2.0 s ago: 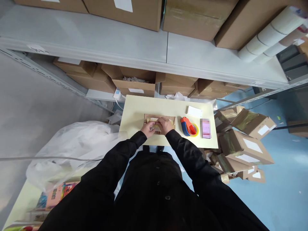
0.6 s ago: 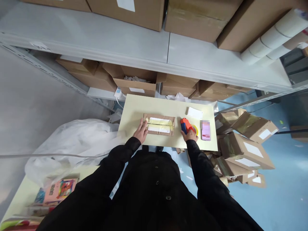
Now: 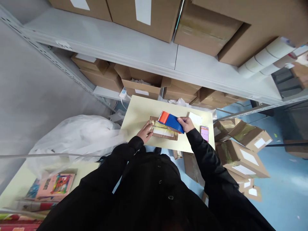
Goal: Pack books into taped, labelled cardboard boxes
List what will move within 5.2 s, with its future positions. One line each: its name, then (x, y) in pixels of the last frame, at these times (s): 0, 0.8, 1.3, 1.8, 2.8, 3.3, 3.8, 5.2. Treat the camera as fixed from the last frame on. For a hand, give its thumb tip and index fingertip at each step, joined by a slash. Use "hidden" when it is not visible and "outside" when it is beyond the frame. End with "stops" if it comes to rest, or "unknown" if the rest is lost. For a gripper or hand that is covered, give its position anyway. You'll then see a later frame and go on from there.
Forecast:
blue and orange tape dispenser: (171, 122) (169, 125) (171, 125) (171, 126) (187, 130) (185, 132) (190, 130) (189, 133)
left hand: (151, 134)/(153, 124) (155, 120)/(157, 121) (148, 123)/(148, 122) (161, 139)/(159, 120) (175, 140)/(170, 123) (174, 141)/(175, 131) (173, 138)/(168, 119) (153, 122)/(149, 117)
right hand: (178, 119)/(182, 126) (173, 122)/(179, 127) (172, 122)/(177, 127) (171, 123)/(175, 126) (188, 129)/(191, 134) (182, 129)/(186, 131) (191, 132)/(193, 133) (173, 128)/(174, 124)

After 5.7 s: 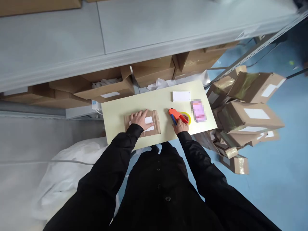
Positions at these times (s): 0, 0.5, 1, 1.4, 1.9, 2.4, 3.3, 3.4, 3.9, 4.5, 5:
small flat cardboard box: (143, 123) (143, 128) (143, 128) (143, 128) (140, 130) (142, 127) (146, 122) (146, 122) (143, 119) (138, 115) (137, 114)
blue and orange tape dispenser: (179, 117) (181, 122) (180, 121) (172, 144) (165, 146) (168, 128) (166, 125) (167, 124) (174, 136) (165, 120) (161, 135)
left hand: (153, 124)/(147, 111) (176, 112)/(172, 109) (172, 114)/(170, 114) (160, 119)/(158, 118) (157, 122)/(160, 116) unknown
right hand: (173, 126)/(178, 120) (186, 127)/(184, 128) (184, 120)/(181, 127) (174, 139)/(171, 146) (166, 141)/(164, 147) (171, 122)/(166, 124) (167, 118)/(165, 120) (167, 117)/(165, 119) (174, 128)/(171, 130) (167, 112)/(165, 115) (166, 128)/(162, 128)

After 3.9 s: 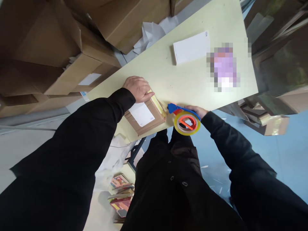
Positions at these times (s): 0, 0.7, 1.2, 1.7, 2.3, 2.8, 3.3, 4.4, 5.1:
small flat cardboard box: (135, 106) (126, 101) (125, 100) (136, 103) (134, 111) (136, 114) (134, 113) (131, 111) (135, 110)
blue and orange tape dispenser: (185, 119) (168, 98) (167, 120) (165, 112) (163, 101) (178, 96) (180, 95) hidden hidden
right hand: (184, 107)/(179, 111) (170, 85)/(166, 91) (171, 109)/(166, 110) unknown

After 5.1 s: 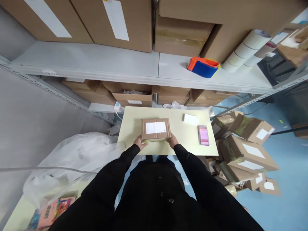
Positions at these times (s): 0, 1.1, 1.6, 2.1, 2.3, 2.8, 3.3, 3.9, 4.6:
small flat cardboard box: (156, 129) (163, 132) stops
white shipping label: (191, 119) (191, 119) (191, 119) (191, 118) (189, 115) (188, 117) (183, 118) (175, 114) (178, 119)
left hand: (147, 143)/(145, 136) (150, 128)/(148, 128) (181, 123)/(177, 119) (187, 118)/(184, 118) (186, 113)/(185, 112) (190, 115)/(190, 113) (188, 113)/(186, 115) (178, 106)/(176, 108) (169, 129)/(165, 129)
right hand: (167, 140)/(166, 132) (177, 132)/(176, 130) (189, 123)/(189, 117) (191, 122)/(188, 121) (189, 119)/(188, 116) (191, 113)/(189, 117) (192, 114)/(190, 117) (194, 120)/(193, 109) (172, 136)/(173, 125)

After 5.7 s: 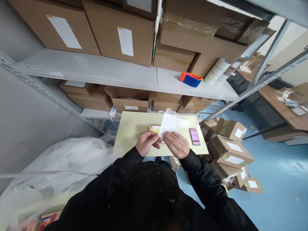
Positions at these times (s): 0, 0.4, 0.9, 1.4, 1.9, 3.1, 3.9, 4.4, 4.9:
white shipping label: (168, 125) (156, 131) (153, 128) (155, 129) (156, 130) (160, 132) (172, 123) (171, 116) (167, 121)
white shipping label: (170, 112) (171, 120) stops
label backing paper: hidden hidden hidden hidden hidden (151, 126) (167, 113) (155, 111) hidden
left hand: (160, 135)/(159, 139) (159, 135)/(157, 140) (159, 136)/(159, 141) (161, 136)/(160, 143) (160, 137)/(160, 142) (145, 134)/(142, 137) (160, 129)/(165, 114) (146, 111)/(148, 110) (142, 99)/(143, 97)
right hand: (168, 144)/(161, 142) (159, 141)/(159, 134) (161, 137)/(158, 137) (163, 139)/(159, 136) (164, 139)/(159, 135) (173, 129)/(172, 133) (180, 121)/(178, 124) (183, 112)/(182, 116) (175, 119)/(173, 121)

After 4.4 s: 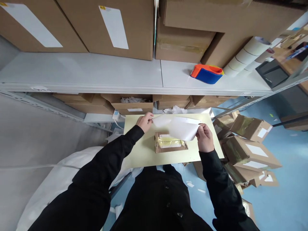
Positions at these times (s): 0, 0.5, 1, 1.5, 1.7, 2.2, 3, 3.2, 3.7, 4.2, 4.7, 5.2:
small flat cardboard box: (171, 142) (171, 142) (171, 142) (171, 142) (171, 142) (171, 142) (171, 142) (170, 140) (176, 143) (258, 154) (275, 143) (275, 143)
white shipping label: (184, 130) (178, 135) (175, 142) (174, 151) (171, 141) (172, 139) (170, 140) (170, 139) (176, 142) (262, 152) (282, 139) (282, 139)
left hand: (151, 121)/(155, 119) (146, 106)/(146, 102) (171, 145)/(169, 140) (165, 148)/(163, 149) (162, 140)/(161, 140) (166, 140)/(164, 130) (163, 145)/(150, 135) (164, 143)/(153, 134) (169, 141)/(164, 135) (269, 154)/(258, 146) (212, 146)/(207, 141) (169, 172)/(165, 168)
right hand: (200, 126)/(199, 129) (189, 133)/(187, 136) (184, 147)/(185, 134) (183, 148)/(185, 149) (179, 139)/(180, 139) (178, 139)/(179, 129) (181, 142)/(189, 134) (177, 142)/(187, 133) (197, 149)/(196, 143) outside (237, 148)/(237, 141) (208, 146)/(211, 141)

